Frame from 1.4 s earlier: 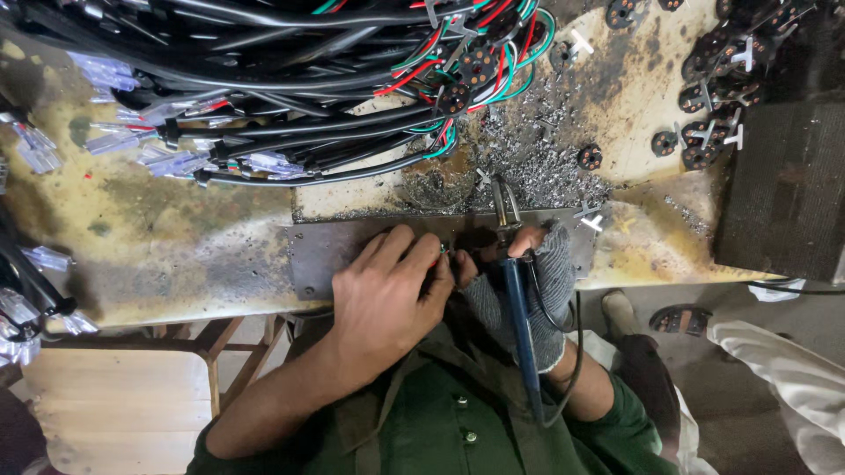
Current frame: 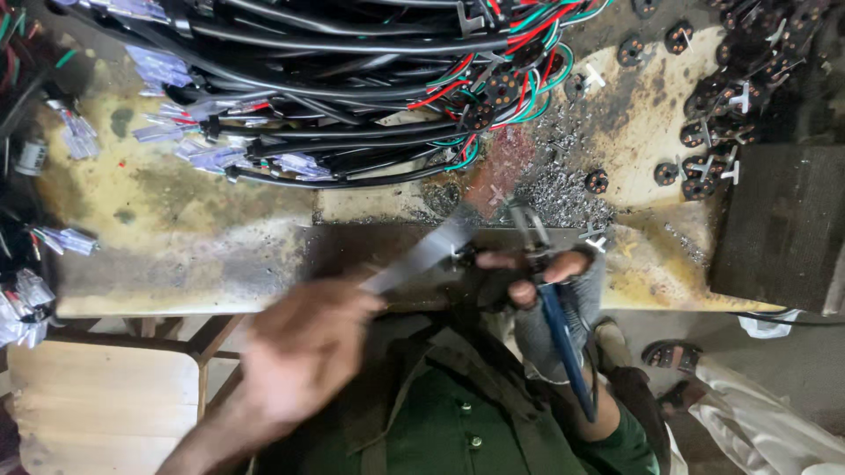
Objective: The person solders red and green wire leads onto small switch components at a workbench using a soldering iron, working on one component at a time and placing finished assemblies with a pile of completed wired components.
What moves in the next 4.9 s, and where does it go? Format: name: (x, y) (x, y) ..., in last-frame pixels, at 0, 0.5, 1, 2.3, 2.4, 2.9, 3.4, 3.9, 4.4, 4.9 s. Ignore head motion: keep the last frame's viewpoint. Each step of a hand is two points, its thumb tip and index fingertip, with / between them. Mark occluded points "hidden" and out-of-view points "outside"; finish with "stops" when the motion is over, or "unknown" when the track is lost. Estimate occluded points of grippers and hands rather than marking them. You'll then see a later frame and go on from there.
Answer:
blue-handled soldering iron: (553, 311) (541, 312) (549, 305) (513, 315) (506, 315) (558, 358) (526, 377) (563, 374) (564, 368) (561, 344)
black cable with red and green leads: (403, 268) (450, 292) (435, 295) (398, 210) (402, 208) (435, 287) (442, 287) (446, 286) (446, 282) (441, 270)
round black switch with white T-lever: (463, 256) (463, 256) (463, 256) (460, 259) (457, 258) (470, 278) (469, 278) (474, 277) (471, 274) (469, 271)
left hand: (359, 323)/(368, 297) (457, 298)/(457, 281) (461, 299)/(453, 274) (417, 198)/(404, 197) (417, 194)/(405, 195) (460, 287)/(451, 277) (465, 288)/(452, 277) (467, 290)/(453, 281) (466, 287)/(451, 279) (464, 276)/(451, 267)
right hand: (514, 293)/(547, 278) (479, 287)/(530, 274) (480, 281)/(534, 268) (461, 287)/(497, 274) (514, 270)/(501, 278) (516, 317)/(534, 307) (511, 346)/(516, 344) (525, 334)/(518, 338) (544, 304)/(541, 317) (529, 311)/(543, 303)

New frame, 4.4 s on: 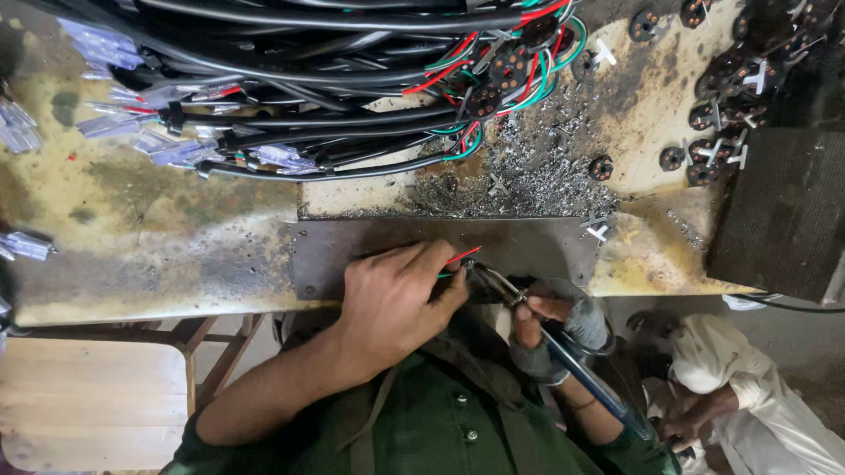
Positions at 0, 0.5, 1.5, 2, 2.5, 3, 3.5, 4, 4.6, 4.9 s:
blue-handled soldering iron: (554, 346) (553, 325) (551, 312) (501, 307) (498, 312) (482, 310) (502, 272) (517, 285) (505, 283) (510, 295)
black cable with red and green leads: (440, 269) (434, 256) (433, 239) (430, 235) (427, 241) (426, 241) (423, 245) (425, 260) (372, 212) (388, 206)
round black switch with white T-lever: (467, 265) (465, 260) (464, 249) (462, 246) (460, 250) (460, 246) (459, 248) (440, 233) (416, 214) (421, 229)
left hand: (460, 274)/(444, 267) (458, 262)/(444, 253) (452, 248)/(442, 239) (449, 249)/(437, 238) (448, 252)/(434, 242) (447, 251)/(434, 240) (445, 262)/(432, 245) (442, 256)/(441, 249) (394, 186)/(380, 202) (407, 185)/(391, 194)
right hand: (536, 284)/(532, 296) (521, 292)/(535, 285) (521, 266)/(528, 259) (471, 278)/(490, 268) (470, 290)/(490, 273) (456, 298)/(461, 285) (446, 252)/(485, 248) (462, 253)/(507, 244) (447, 252)/(488, 244) (447, 267)/(491, 255)

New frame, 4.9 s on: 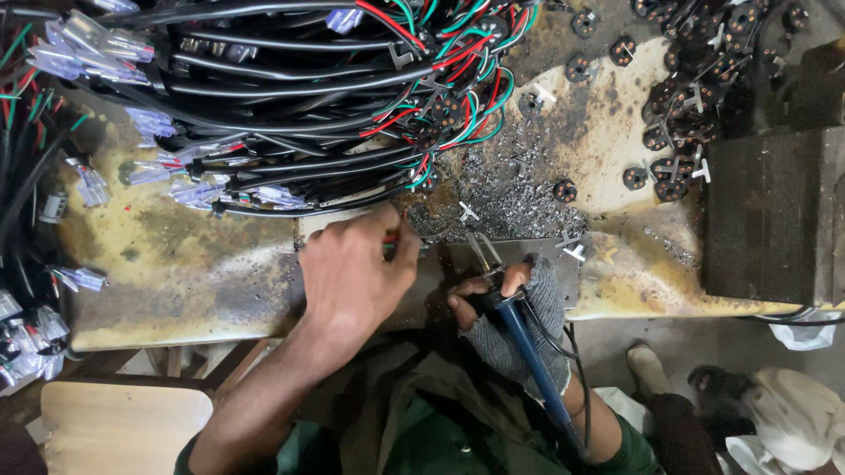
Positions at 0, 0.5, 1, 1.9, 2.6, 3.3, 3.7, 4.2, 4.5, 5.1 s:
blue-handled soldering iron: (516, 330) (493, 333) (505, 335) (525, 346) (538, 400) (558, 391) (540, 412) (542, 404) (553, 393) (548, 389)
black cable with red and green leads: (388, 245) (426, 295) (411, 307) (434, 305) (428, 313) (427, 315) (427, 314) (424, 312) (425, 307) (423, 304)
round black switch with white T-lever: (414, 262) (421, 284) (435, 288) (444, 297) (448, 299) (448, 302) (446, 300) stops
left hand: (404, 226)/(391, 235) (430, 293)/(431, 294) (430, 308)/(416, 305) (442, 311)/(423, 301) (444, 319)/(426, 310) (444, 313)/(424, 312) (443, 310)/(421, 314) (440, 311)/(420, 308) stops
right hand: (453, 304)/(493, 289) (439, 314)/(475, 296) (454, 321)/(477, 294) (487, 324)/(528, 296) (507, 362)/(511, 366) (532, 340)/(538, 340) (501, 375)/(514, 370) (503, 361)/(509, 372) (508, 341)/(506, 349) (507, 335)/(507, 349)

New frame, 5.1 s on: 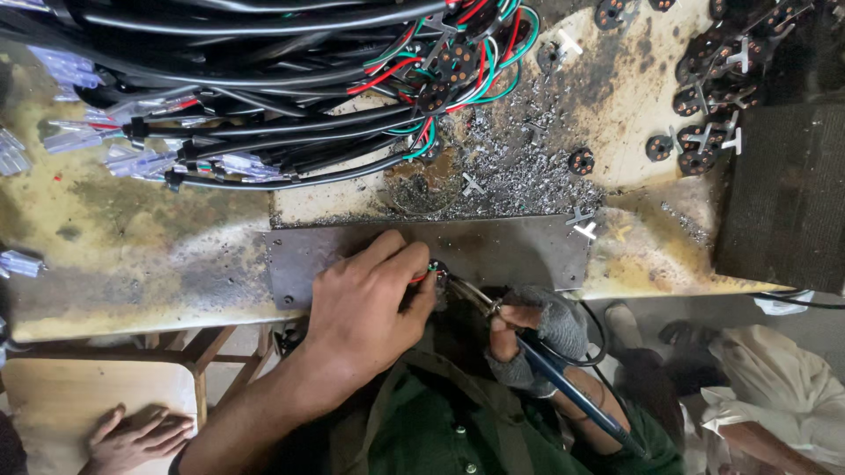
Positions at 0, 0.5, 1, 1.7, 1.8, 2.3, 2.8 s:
blue-handled soldering iron: (539, 359) (542, 356) (544, 363) (554, 350) (535, 357) (698, 197) (547, 284)
black cable with red and green leads: (416, 280) (420, 276) (423, 277) (425, 276) (424, 276) (427, 274) (433, 270)
left hand: (430, 281)/(412, 278) (432, 275)/(420, 271) (435, 281)/(420, 276) (433, 279)/(416, 275) (433, 281)/(418, 275) (435, 275)/(423, 268) (443, 268)/(431, 263)
right hand: (499, 306)/(499, 320) (513, 311)/(519, 312) (507, 326)/(512, 328) (525, 316)/(534, 305) (510, 312)/(519, 313) (659, 164)/(731, 137) (509, 251)/(551, 240)

